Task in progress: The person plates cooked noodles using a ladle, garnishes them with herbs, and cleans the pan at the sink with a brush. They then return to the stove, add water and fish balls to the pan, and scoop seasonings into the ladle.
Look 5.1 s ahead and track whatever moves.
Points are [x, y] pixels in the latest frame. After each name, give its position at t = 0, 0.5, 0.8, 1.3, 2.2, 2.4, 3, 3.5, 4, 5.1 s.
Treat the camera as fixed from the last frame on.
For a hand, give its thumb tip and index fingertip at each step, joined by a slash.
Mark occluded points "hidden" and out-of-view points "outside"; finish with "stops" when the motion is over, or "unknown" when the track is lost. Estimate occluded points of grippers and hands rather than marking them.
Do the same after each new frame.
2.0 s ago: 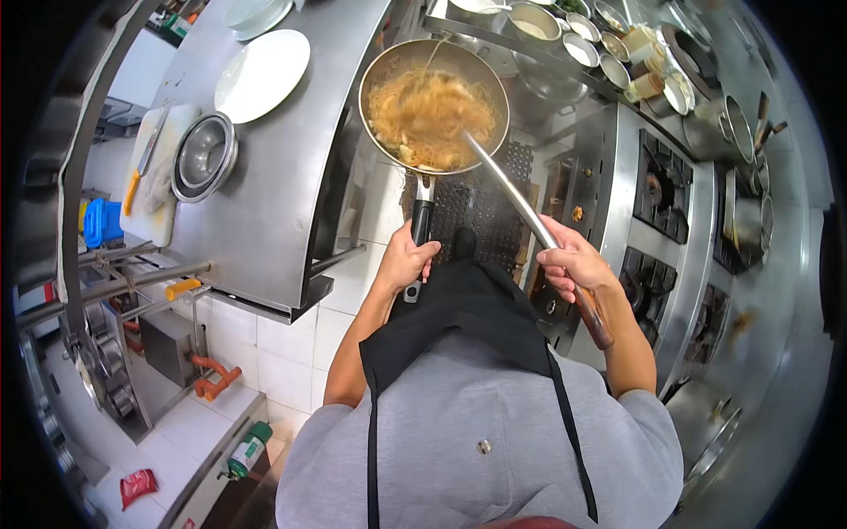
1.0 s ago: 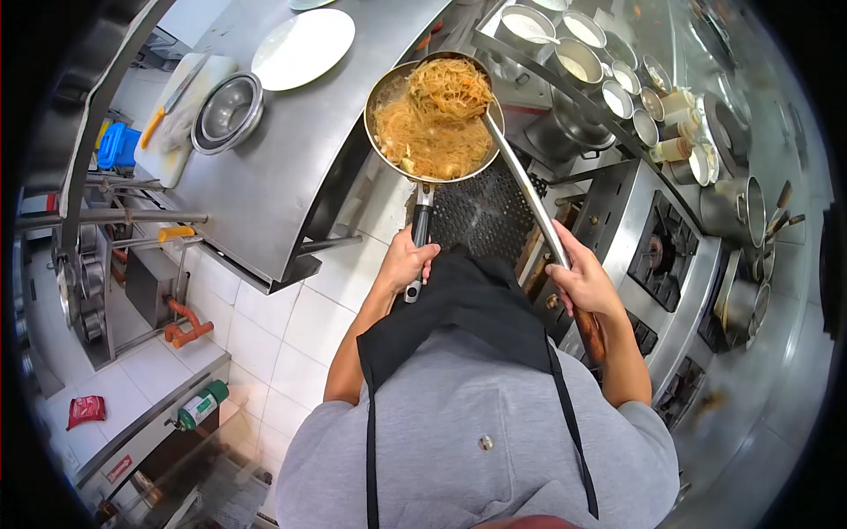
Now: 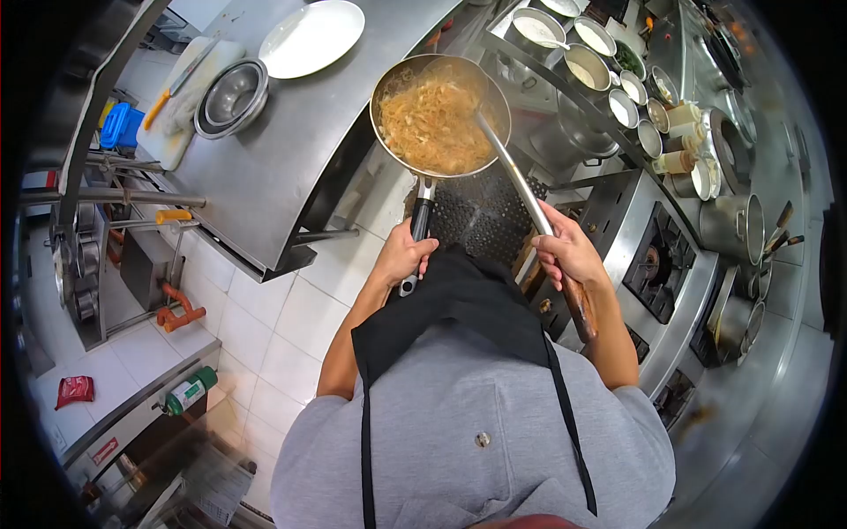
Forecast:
frying pan with black handle: [439, 116] [451, 103] [444, 107] [453, 91] [462, 92] [470, 117] [464, 128] [439, 89] [406, 38] [212, 105]
steel ladle with wooden handle: [519, 183] [524, 171] [546, 157] [543, 157] [539, 190] [532, 212] [543, 211] [511, 160] [484, 86] outside
stir-fried noodles: [431, 124] [443, 116] [441, 116] [449, 97] [447, 108] [452, 131] [460, 135] [436, 98] [405, 44] [220, 107]
left hand: [436, 243]/[427, 239] [444, 232]/[433, 227] [429, 250]/[420, 245] [446, 225]/[438, 219] [442, 235]/[437, 222] [446, 246]/[444, 231] [447, 261]/[438, 253] [426, 220]/[413, 214] [387, 168]/[376, 165] [303, 181]/[296, 189]
right hand: [536, 245]/[530, 200] [555, 252]/[553, 197] [573, 246]/[578, 192] [553, 229]/[565, 187] [560, 264]/[550, 218] [557, 265]/[537, 229] [583, 265]/[554, 234] [550, 212]/[522, 184] [534, 145]/[509, 121] outside

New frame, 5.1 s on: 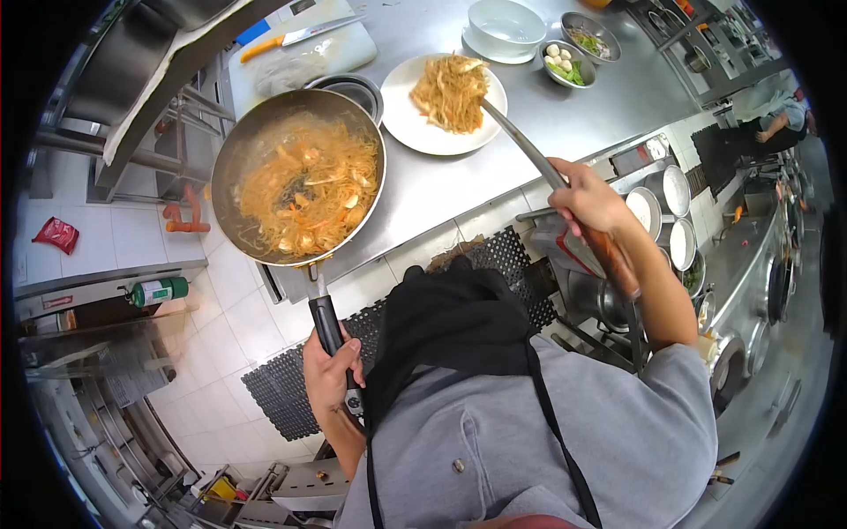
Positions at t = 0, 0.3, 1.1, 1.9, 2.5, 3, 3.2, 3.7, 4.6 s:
frying pan with black handle: [299, 179] [303, 174] [310, 164] [552, 258] [536, 297] [515, 275] [490, 233] [307, 153] [307, 146]
steel ladle with wooden handle: [536, 159] [528, 165] [523, 191] [610, 342] [514, 406] [542, 390] [568, 372] [550, 207] [524, 154]
stir-fried noodles: [307, 188] [312, 180] [320, 174] [531, 272] [511, 292] [508, 263] [484, 284] [430, 109] [448, 112]
left hand: [355, 341]/[346, 339] [348, 342]/[338, 337] [341, 336]/[329, 332] [434, 354]/[430, 341] [449, 377]/[449, 367] [428, 387]/[421, 376] [411, 373]/[403, 358] [315, 333]/[305, 326] [352, 317]/[344, 313]
right hand: [555, 200]/[539, 169] [546, 225]/[547, 175] [539, 305]/[546, 244] [593, 416]/[619, 381] [505, 455]/[508, 421] [540, 458]/[542, 411] [566, 457]/[566, 393] [577, 266]/[549, 219] [562, 231]/[554, 173]

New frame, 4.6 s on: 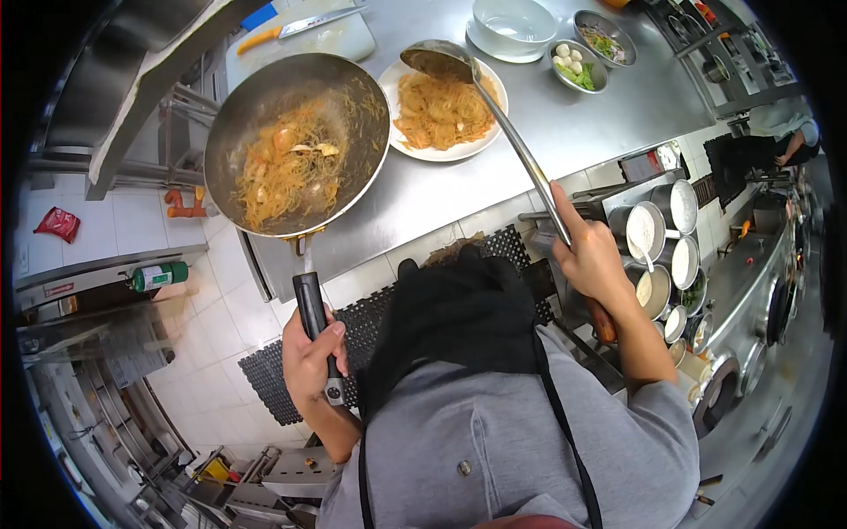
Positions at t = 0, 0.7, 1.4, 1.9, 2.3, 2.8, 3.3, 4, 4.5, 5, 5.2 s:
frying pan with black handle: [298, 147] [320, 118] [470, 103] [537, 126] [574, 150] [549, 196] [352, 196] [320, 192] [306, 201] [259, 246] [225, 317]
steel ladle with wooden handle: [528, 161] [538, 157] [532, 209] [601, 240] [626, 286] [627, 294] [547, 181] [535, 166] [483, 204] [376, 296] [334, 319]
left hand: [338, 325]/[331, 320] [340, 293]/[328, 288] [408, 288]/[408, 265] [445, 281]/[444, 263] [485, 282]/[484, 264] [457, 329]/[451, 316] [353, 377]/[343, 368] [356, 366]/[345, 360] [351, 363]/[340, 359] [358, 409]/[348, 399] [362, 429]/[358, 432]
right hand: [564, 245]/[559, 183] [535, 281]/[549, 226] [582, 297]/[574, 258] [621, 334]/[629, 295] [614, 361]/[631, 315] [636, 395]/[628, 333] [569, 249]/[555, 195] [573, 245]/[566, 184] [546, 317]/[528, 250] outside unknown

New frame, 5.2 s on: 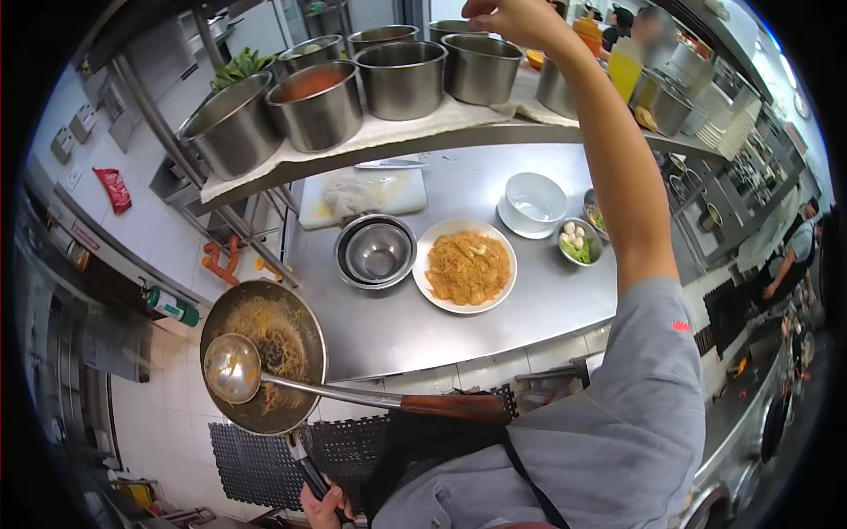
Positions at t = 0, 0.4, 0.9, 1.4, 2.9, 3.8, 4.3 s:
frying pan with black handle: [263, 357] [247, 397] [239, 388] [245, 366] [258, 370] [254, 377] [253, 379]
steel ladle with wooden handle: [347, 394] [322, 410] [309, 401] [316, 390] [320, 384] [314, 387] [312, 387]
pinch of green herbs: hidden hidden [394, 24] hidden [474, 247] [470, 251] [470, 256]
left hand: [338, 484]/[333, 486] [333, 496]/[329, 503] [315, 486]/[309, 488] [306, 476]/[302, 471] [313, 472]/[308, 472] [310, 477]/[306, 475] [310, 479]/[306, 476]
right hand: [478, 19]/[471, 16] [386, 71]/[386, 71] [408, 19]/[397, 12] [421, 15]/[414, 8] [477, 239]/[477, 236] [475, 239]/[471, 237] [472, 244]/[470, 239]

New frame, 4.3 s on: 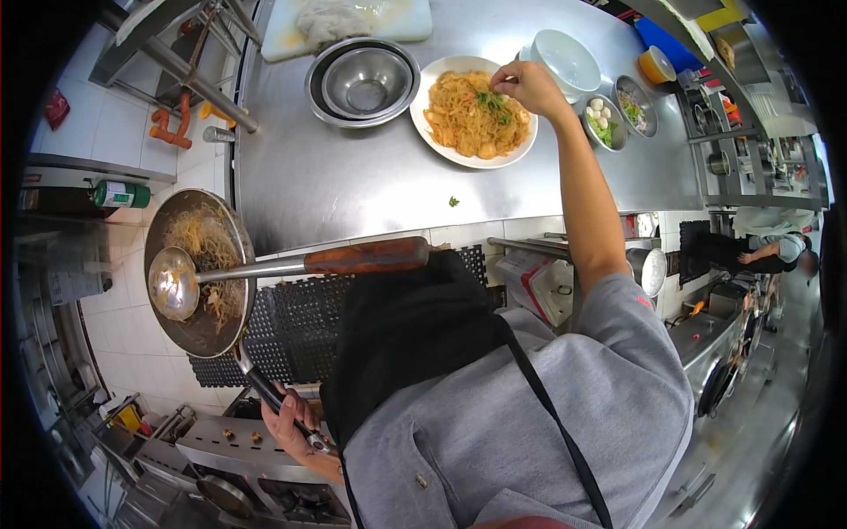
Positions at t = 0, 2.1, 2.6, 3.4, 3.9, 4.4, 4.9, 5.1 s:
steel ladle with wooden handle: [275, 267] hidden [264, 272] [272, 266] [272, 268] [269, 267] [248, 270] [225, 277]

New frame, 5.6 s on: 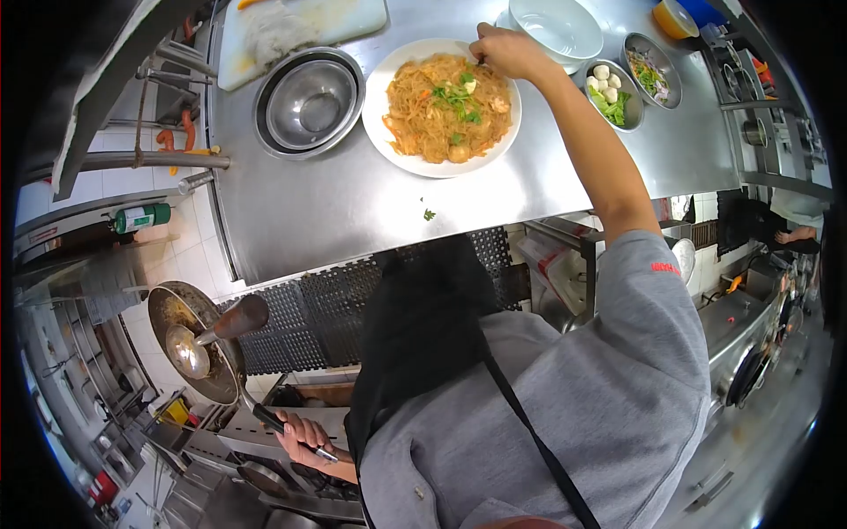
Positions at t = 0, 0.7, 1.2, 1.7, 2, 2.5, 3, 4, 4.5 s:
frying pan with black handle: [196, 343] [203, 346] [207, 352] [212, 371] [217, 379] [207, 377] [195, 372] [197, 397] [172, 395]
steel ladle with wooden handle: [212, 335] [217, 336] [221, 340] [223, 357] [226, 361] [215, 358] [197, 348] [201, 384] [185, 375]
white oval plate: [441, 108] [441, 108] [441, 108] [441, 108] [441, 108] [448, 74] outside outside outside
stir-fried noodles: [446, 108] [446, 108] [446, 108] [446, 108] [446, 108] [451, 77] outside outside outside
pinch of green herbs: [455, 98] [455, 98] [455, 98] [455, 98] [455, 98] [469, 61] outside hidden hidden
left hand: [283, 425]/[284, 417] [289, 426]/[287, 417] [291, 430]/[291, 423] [295, 439]/[295, 432] [297, 440]/[296, 434] [288, 429]/[286, 423] [275, 415]/[278, 409] [260, 438]/[262, 436] [224, 423]/[226, 421]
right hand: [493, 60]/[481, 57] [478, 104]/[479, 103] [465, 104]/[462, 101] [485, 84]/[482, 80] [460, 184]/[455, 194] [454, 125]/[445, 124] [452, 5]/[443, 5] [419, 234]/[412, 230] [236, 310]/[241, 310]

